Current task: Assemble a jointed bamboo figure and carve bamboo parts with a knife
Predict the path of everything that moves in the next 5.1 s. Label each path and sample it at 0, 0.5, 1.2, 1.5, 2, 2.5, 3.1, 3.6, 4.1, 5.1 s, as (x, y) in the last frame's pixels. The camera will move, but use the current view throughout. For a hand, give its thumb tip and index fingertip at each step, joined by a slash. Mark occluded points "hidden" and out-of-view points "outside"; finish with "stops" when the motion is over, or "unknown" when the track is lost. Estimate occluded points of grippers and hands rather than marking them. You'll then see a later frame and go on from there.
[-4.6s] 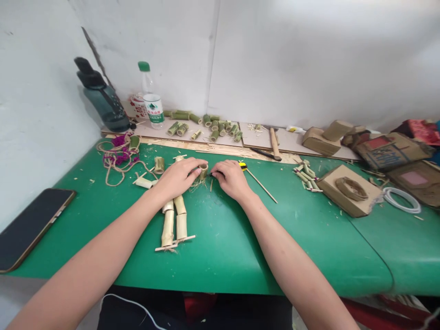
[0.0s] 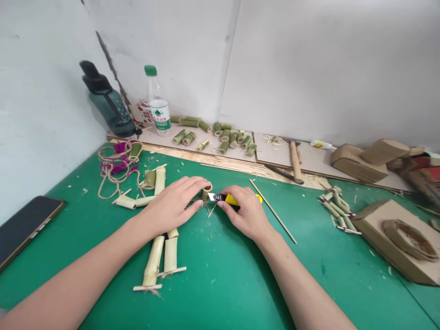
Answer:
yellow utility knife: (232, 199) (231, 201) (226, 197) (226, 194) (224, 196) (224, 195) (224, 195) (223, 195) stops

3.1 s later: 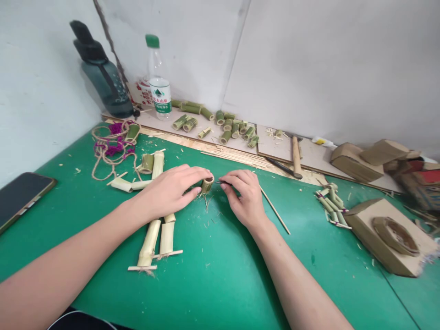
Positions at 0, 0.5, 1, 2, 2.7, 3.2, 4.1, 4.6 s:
yellow utility knife: (225, 182) (225, 183) (224, 184) (223, 185) (229, 186) (245, 181) stops
right hand: (223, 182)/(218, 181) (222, 183)/(218, 182) (220, 183)/(217, 182) (220, 185)/(216, 183) (219, 184)/(214, 185) (215, 189)/(212, 191) (215, 187)/(211, 189) (217, 183)/(212, 184)

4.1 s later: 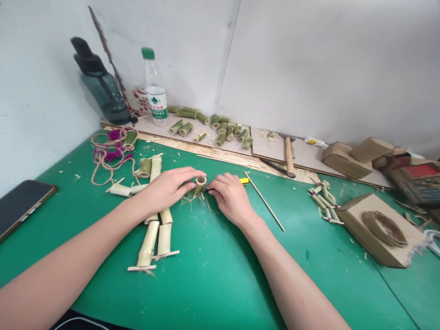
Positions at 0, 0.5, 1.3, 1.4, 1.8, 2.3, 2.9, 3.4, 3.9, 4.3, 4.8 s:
yellow utility knife: (239, 182) (236, 182) (243, 179) (239, 182) (240, 182) (238, 181) (239, 181) (229, 180) (238, 179) (234, 179) (228, 183)
short green bamboo tube: (200, 184) (199, 184) (199, 185) (199, 184) (198, 183) (199, 183) (196, 178) (195, 174) (193, 176) (194, 175) (196, 180)
left hand: (195, 183)/(206, 177) (194, 183)/(204, 177) (197, 184)/(204, 178) (197, 183)/(203, 177) (196, 185)/(202, 176) (196, 187)/(205, 176) (196, 183)/(199, 172) (193, 178)/(190, 168) (191, 180)/(193, 173) (191, 180)/(196, 166) (193, 182)/(201, 170)
right hand: (210, 188)/(206, 190) (212, 184)/(207, 185) (211, 186)/(207, 188) (209, 190)/(206, 192) (208, 190)/(206, 192) (205, 190)/(205, 191) (205, 187)/(206, 189) (222, 178)/(218, 179) (232, 175)/(228, 172) (227, 176)/(225, 174) (218, 181)/(216, 179)

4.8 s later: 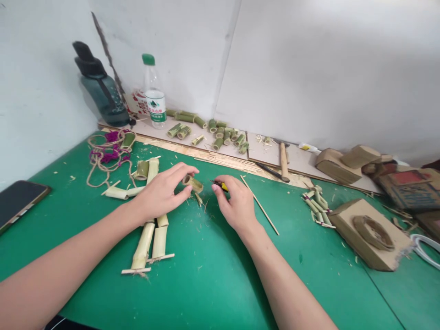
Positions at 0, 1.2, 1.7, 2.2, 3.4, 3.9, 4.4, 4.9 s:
yellow utility knife: (224, 186) (217, 199) (230, 188) (241, 179) (247, 183) stops
short green bamboo tube: (193, 183) (194, 188) (193, 166) (211, 172) stops
left hand: (190, 185)/(198, 174) (196, 193)/(202, 181) (198, 166)/(201, 155) (213, 174)/(217, 165) (215, 181)/(216, 175) (216, 178)/(216, 174) (214, 177)/(218, 170) (216, 178)/(215, 176)
right hand: (215, 185)/(213, 182) (207, 193)/(203, 192) (221, 183)/(223, 179) (224, 177)/(223, 176) (217, 182)/(217, 188) (218, 181)/(217, 186) stops

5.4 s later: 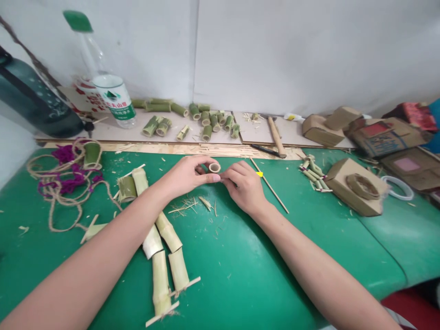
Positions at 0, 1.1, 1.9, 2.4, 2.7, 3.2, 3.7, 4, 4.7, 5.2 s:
left hand: (221, 178)/(219, 170) (219, 175)/(215, 172) (216, 173)/(218, 172) (215, 173)/(212, 176) (215, 172)/(211, 176) (215, 173)/(212, 177) (215, 170)/(206, 177) (216, 171)/(207, 176) (215, 169)/(205, 174) (213, 167)/(208, 174)

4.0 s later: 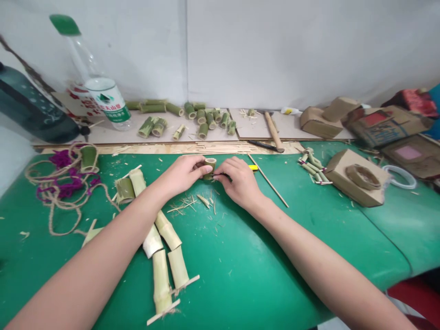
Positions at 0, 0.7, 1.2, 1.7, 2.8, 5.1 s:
yellow utility knife: (250, 168) (250, 173) (250, 170) (250, 172) (249, 170) (239, 186)
left hand: (212, 168)/(204, 174) (211, 166)/(202, 172) (209, 165)/(205, 172) (210, 165)/(203, 173) (210, 165)/(204, 173) (210, 166)/(210, 167)

